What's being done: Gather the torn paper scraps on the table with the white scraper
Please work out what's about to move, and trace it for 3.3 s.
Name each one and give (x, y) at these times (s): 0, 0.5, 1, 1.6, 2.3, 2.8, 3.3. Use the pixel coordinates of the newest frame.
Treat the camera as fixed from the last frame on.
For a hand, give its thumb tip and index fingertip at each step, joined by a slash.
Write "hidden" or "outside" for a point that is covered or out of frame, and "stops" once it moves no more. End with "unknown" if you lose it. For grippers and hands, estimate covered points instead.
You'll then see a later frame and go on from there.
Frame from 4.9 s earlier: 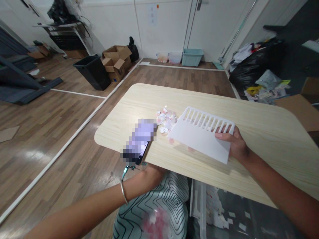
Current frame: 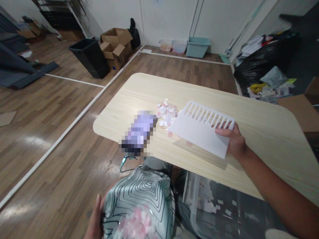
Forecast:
white slotted plastic scraper: (203, 128) (204, 129) (204, 128) (204, 128) (196, 159) (160, 182) (151, 179)
mint basin with black line pattern: hidden (149, 203) (153, 196) (152, 187) (154, 189) (153, 187) (153, 187)
right hand: (210, 129)/(215, 128) (210, 128)/(214, 127) (209, 129)/(214, 128) (209, 130)/(216, 131) (202, 163)/(207, 164) (176, 195)/(181, 191) (163, 191)/(169, 186)

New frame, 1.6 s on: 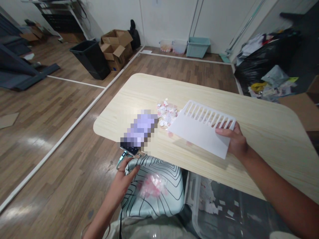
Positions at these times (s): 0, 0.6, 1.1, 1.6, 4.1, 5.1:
white slotted plastic scraper: (204, 127) (196, 159) (160, 182) (151, 180) (204, 128) (207, 137)
mint basin with black line pattern: (153, 187) (150, 189) (154, 162) stops
left hand: (138, 163)/(136, 160) (125, 197)/(122, 183) (124, 206)/(113, 204) (131, 186)/(120, 201) (105, 136)/(101, 144) (161, 81)/(145, 89)
right hand: (210, 129)/(217, 130) (203, 162)/(207, 164) (176, 195)/(182, 191) (164, 191)/(169, 186) (209, 130)/(215, 136) (213, 136)/(214, 140)

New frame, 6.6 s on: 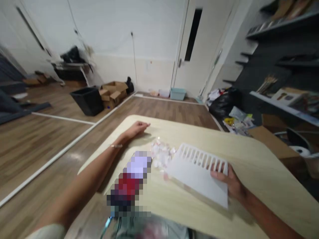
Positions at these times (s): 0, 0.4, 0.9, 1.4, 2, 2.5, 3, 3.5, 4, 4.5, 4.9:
white slotted plastic scraper: (200, 173) (198, 176) (201, 173) (200, 180) (199, 180) (199, 182) (203, 181) (201, 156) (201, 175) (198, 177) (197, 180)
right hand: (208, 174)/(209, 174) (202, 177)/(210, 179) (203, 173)/(211, 177) (204, 179)/(210, 184) (203, 180)/(208, 181) (202, 183)/(210, 185) (204, 180)/(207, 182) (207, 169)/(203, 170) (205, 164)/(203, 153) (201, 166)/(200, 156) (200, 169)/(197, 158)

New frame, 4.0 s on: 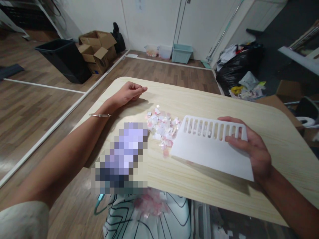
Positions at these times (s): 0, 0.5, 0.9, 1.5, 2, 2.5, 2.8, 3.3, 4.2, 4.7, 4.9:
white slotted plastic scraper: (212, 146) (207, 148) (205, 151) (206, 148) (203, 148) (204, 156) (203, 157) (201, 164) (205, 151) (202, 145) (198, 146)
right hand: (220, 134)/(218, 120) (215, 137)/(213, 123) (213, 140)/(209, 127) (214, 136)/(211, 123) (213, 138)/(210, 124) (213, 143)/(205, 130) (212, 144)/(204, 131) (212, 151)/(202, 138) (216, 140)/(209, 127) (213, 136)/(211, 124) (211, 139)/(207, 125)

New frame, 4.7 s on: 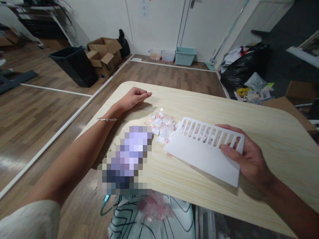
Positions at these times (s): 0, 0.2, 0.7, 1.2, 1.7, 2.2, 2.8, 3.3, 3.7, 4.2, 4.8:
white slotted plastic scraper: (206, 149) (203, 150) (199, 153) (199, 160) (203, 148) (199, 149) (196, 155) (195, 156) (198, 152) (196, 156) (201, 149)
right hand: (218, 141)/(215, 128) (215, 144)/(211, 129) (211, 147)/(207, 132) (211, 154)/(203, 137) (213, 146)/(211, 133) (209, 149)/(213, 134) (206, 156)/(207, 139) (205, 157)/(205, 140) (206, 153)/(208, 138) (206, 156)/(206, 142) (209, 149)/(212, 137)

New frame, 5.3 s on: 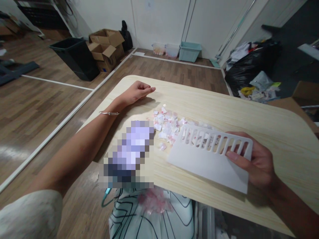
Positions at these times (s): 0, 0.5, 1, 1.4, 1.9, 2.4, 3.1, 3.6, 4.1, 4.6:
white slotted plastic scraper: (211, 157) (215, 165) (213, 160) (216, 165) (214, 174) (212, 163) (215, 154) stops
right hand: (220, 148)/(218, 136) (221, 154)/(220, 141) (218, 153)/(219, 139) (223, 154)/(219, 141) (218, 161)/(215, 150) (218, 153)/(217, 139) (222, 147)/(221, 134) (221, 148)/(221, 135) (223, 150)/(224, 137) (224, 150)/(224, 139)

